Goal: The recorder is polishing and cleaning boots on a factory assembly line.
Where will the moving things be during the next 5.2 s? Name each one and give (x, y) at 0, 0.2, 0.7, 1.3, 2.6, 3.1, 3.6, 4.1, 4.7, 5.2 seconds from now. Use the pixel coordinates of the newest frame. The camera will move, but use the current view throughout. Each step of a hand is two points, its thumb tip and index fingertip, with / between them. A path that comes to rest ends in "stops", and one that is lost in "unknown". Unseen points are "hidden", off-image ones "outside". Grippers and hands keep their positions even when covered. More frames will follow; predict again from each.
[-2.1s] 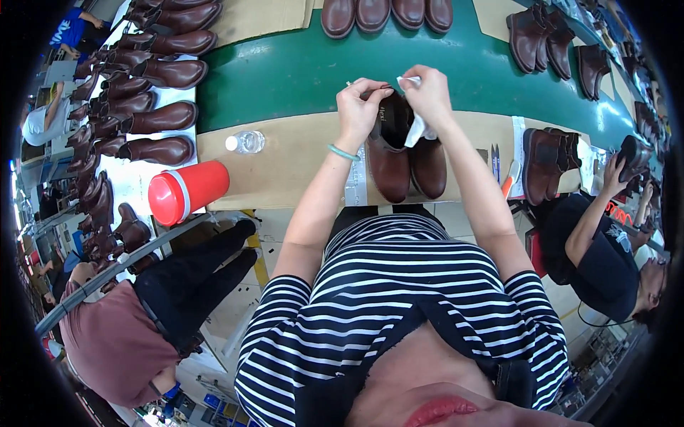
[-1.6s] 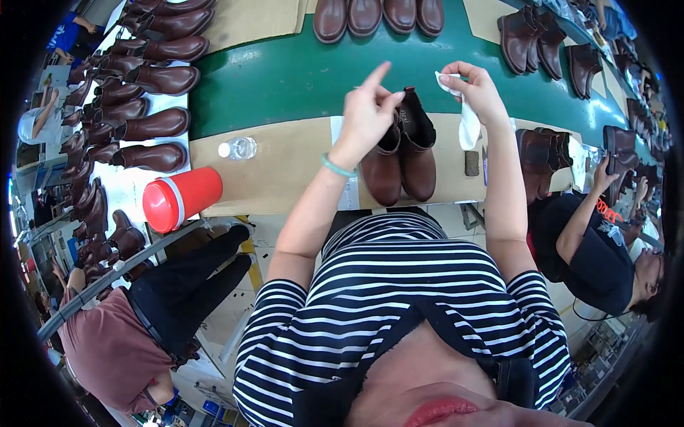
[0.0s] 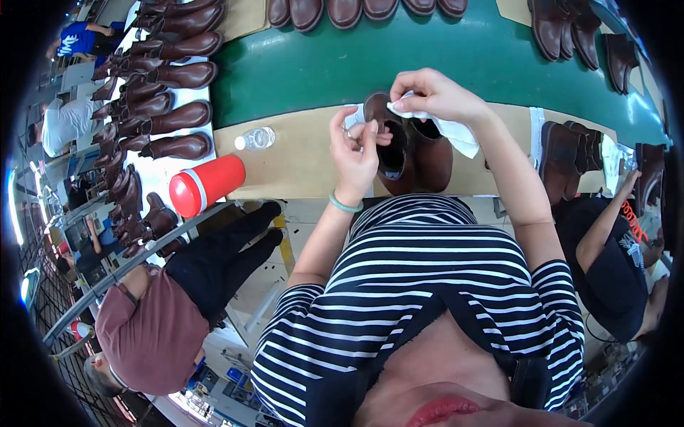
brown leather ankle boot: (389, 144) (393, 166) (389, 146) (391, 147) (397, 159) (394, 156) (392, 151) (371, 149) (357, 146) (357, 145)
white cloth: (453, 131) (441, 145) (526, 182) (498, 209) (454, 175) (452, 164) (437, 169) (425, 122) (384, 94) (385, 84)
purple-handled thread snips: (503, 161) (503, 161) (503, 161) (503, 161) (435, 98) (420, 108) (418, 111) (353, 115) (326, 105) (327, 99)
left hand: (373, 118)/(357, 103) (371, 144)/(344, 128) (360, 86)/(355, 77) (374, 84)/(380, 84) (393, 91)/(375, 76) (382, 94)/(355, 65) (375, 95)/(350, 65) (323, 105)/(309, 80) (309, 107)/(302, 87) (313, 105)/(306, 83)
right hand: (396, 105)/(400, 104) (375, 138)/(376, 132) (505, 142)/(502, 139) (505, 167)/(511, 163) (440, 112)/(431, 100) (413, 118)/(419, 99) (407, 115)/(413, 102) (350, 119)/(352, 103) (328, 110)/(326, 98) (331, 105)/(328, 95)

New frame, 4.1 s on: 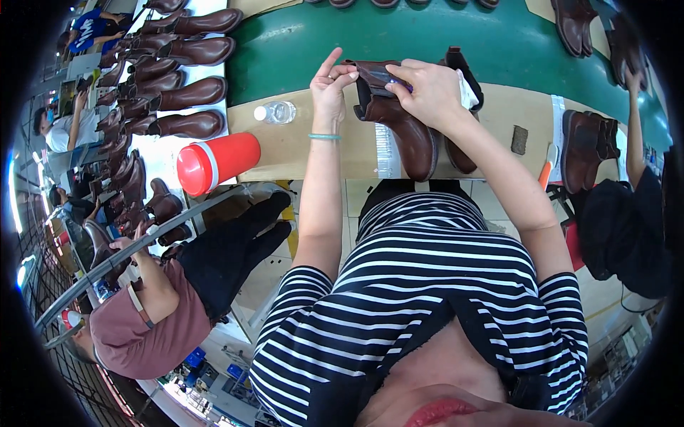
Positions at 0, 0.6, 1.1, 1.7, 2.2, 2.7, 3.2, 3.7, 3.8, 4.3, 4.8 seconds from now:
brown leather ankle boot: (404, 123) (387, 121) (387, 120) (385, 118) (385, 117) (384, 116) (386, 112) (412, 122) (412, 122) (421, 125) (421, 135)
white cloth: (466, 92) (420, 67) (420, 57) (420, 55) (424, 56) (424, 57) (423, 80) (513, 110) (528, 128) (547, 85) (527, 63)
purple-handled thread snips: (393, 80) (361, 74) (361, 69) (363, 67) (366, 66) (366, 65) (376, 41) (510, 48) (521, 70) (471, 89) (462, 84)
left hand: (355, 75)/(339, 51) (337, 79)/(329, 59) (341, 77)/(334, 56) (344, 76)/(337, 55) (345, 75)/(338, 54) (345, 73)/(340, 54) (348, 71)/(342, 52) (409, 76)/(402, 42) (417, 79)/(417, 55) (443, 68)/(442, 71) (441, 70)/(442, 72)
right hand: (389, 85)/(390, 69) (360, 80)/(358, 68) (362, 75)/(359, 66) (365, 73)/(362, 64) (366, 74)/(363, 62) (366, 73)/(364, 62) (366, 52)/(370, 38) (504, 31)/(484, 23) (511, 57)/(496, 44) (478, 100)/(472, 81) (469, 91)/(459, 75)

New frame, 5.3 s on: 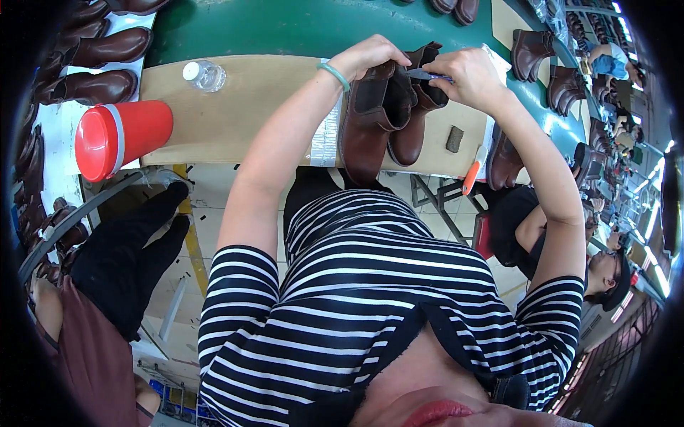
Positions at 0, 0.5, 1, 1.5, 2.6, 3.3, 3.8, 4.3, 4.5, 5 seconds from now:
white cloth: (498, 64) (499, 70) (505, 86) (510, 103) (493, 87) (483, 67) (474, 49) (471, 45) (483, 54) (478, 145)
purple-handled thread snips: (427, 76) (431, 73) (435, 67) (445, 100) (431, 90) (427, 84) (423, 81) (422, 79) (429, 74) (482, 96)
left hand: (407, 62)/(408, 64) (407, 63)/(408, 65) (405, 62)/(404, 66) (411, 76)/(412, 76) (409, 77)/(406, 75) (406, 77)/(404, 76) (405, 79)/(405, 78) (403, 80)/(406, 77) (400, 79)/(401, 77) (393, 74)/(399, 61)
right hand: (437, 82)/(430, 69) (436, 81)/(430, 69) (440, 78)/(437, 61) (450, 114)/(449, 94) (438, 101)/(432, 87) (434, 92)/(426, 80) (432, 87)/(422, 76) (433, 85)/(423, 76) (438, 83)/(428, 69) (472, 96)/(475, 95)

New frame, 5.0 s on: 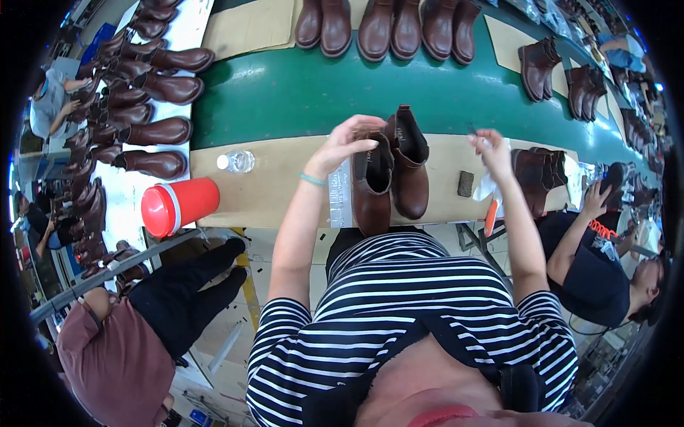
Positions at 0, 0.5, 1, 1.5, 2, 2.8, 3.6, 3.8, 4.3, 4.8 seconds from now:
brown leather ankle boot: (372, 184) (372, 184) (380, 181) (377, 170) (331, 155) (341, 162) (331, 162) (336, 158) stops
brown leather ankle boot: (409, 164) (409, 164) (412, 161) (408, 156) (425, 150) (415, 160) (418, 163) (418, 163) (424, 169) (422, 171)
white cloth: (485, 187) (469, 219) (431, 237) (429, 225) (449, 226) (444, 244) (448, 247) (454, 235) (423, 190) (428, 191)
purple-handled thread snips: (478, 137) (476, 176) stops
left hand: (376, 145)/(382, 130) (328, 196)/(332, 201) (366, 210)/(374, 211) (376, 202)/(388, 201) (349, 193)/(333, 177) (362, 222)/(321, 192) (332, 217)/(301, 181) (356, 181)/(350, 164) (384, 142)/(387, 143) (384, 142)/(388, 144)
right hand: (469, 139)/(475, 136) (477, 179)/(487, 171) (441, 195)/(431, 200) (431, 188)/(419, 189) (440, 197)/(441, 188) (429, 214)/(435, 192) (453, 211)/(456, 200) (472, 205)/(464, 194) (398, 150)/(397, 147) (404, 155)/(401, 153)

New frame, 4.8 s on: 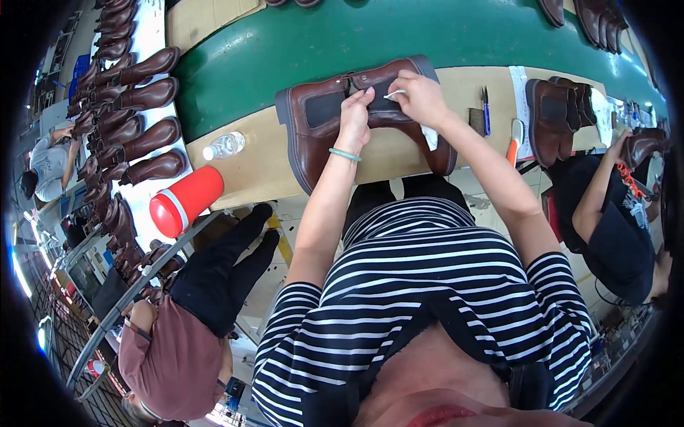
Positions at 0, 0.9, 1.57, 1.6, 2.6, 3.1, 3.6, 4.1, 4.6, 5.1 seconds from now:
brown leather ankle boot: (312, 124) (312, 124) (312, 124) (312, 124) (315, 126) (323, 125) (319, 124) (316, 98) (406, 8) outside
brown leather ankle boot: (417, 115) (417, 115) (413, 109) (413, 109) (406, 104) (406, 104) (408, 110) (436, 91) (544, 32) outside
white cloth: (430, 136) (430, 137) (437, 132) (438, 131) (367, 135) (512, 166) (458, 203) (464, 199) (548, 159) (558, 22)
left hand: (370, 88)/(376, 89) (372, 86)/(378, 86) (373, 83)/(380, 86) (373, 82)/(380, 86) (328, 140)/(281, 112) (303, 185)/(292, 161) (334, 184)/(299, 150) (312, 152)/(337, 133) (400, 75)/(431, 57) outside
right hand: (395, 99)/(392, 97) (395, 99)/(393, 97) (400, 95)/(397, 94) (402, 94)/(400, 93) (334, 105)/(334, 102) (496, 134)/(490, 125) (436, 168)/(449, 141) (460, 151)/(449, 146) (562, 98)/(534, 89) outside

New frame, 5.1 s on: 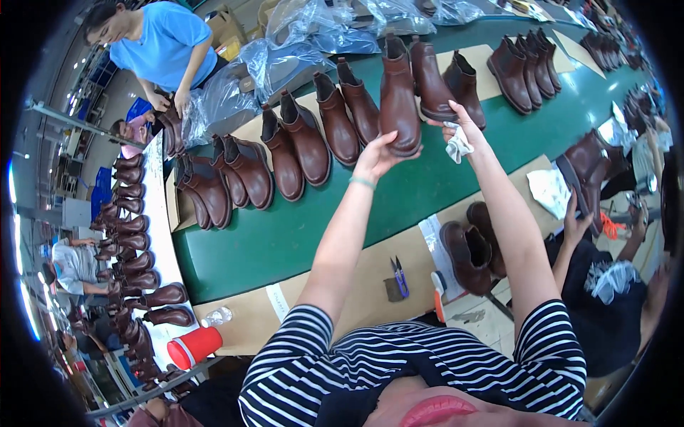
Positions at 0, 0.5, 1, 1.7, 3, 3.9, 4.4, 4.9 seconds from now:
brown leather ankle boot: (431, 81) (438, 94) (438, 94) hidden hidden hidden hidden hidden
white cloth: (458, 144) (461, 154) (434, 270) (372, 332) (346, 353) (377, 357) (394, 358) (374, 341)
brown leather ankle boot: (338, 123) (338, 123) (344, 150) (298, 331) (288, 301) (265, 307) (272, 311) (270, 315)
brown leather ankle boot: (361, 107) (361, 107) (367, 122) (312, 314) (310, 293) (330, 301) stops
left hand: (398, 134)/(401, 128) (368, 99)/(357, 81) (346, 123)/(339, 118) (298, 329)/(296, 324) (286, 331)/(293, 315) (273, 341)/(253, 327) (281, 344)/(258, 330) (256, 331)/(242, 323)
right hand: (453, 105)/(439, 116) (455, 126)/(447, 124) (430, 238)/(423, 224) (362, 307)/(362, 306) (341, 312)/(336, 320) (360, 337)/(368, 312) (366, 331)/(376, 308) (375, 314)/(368, 310)

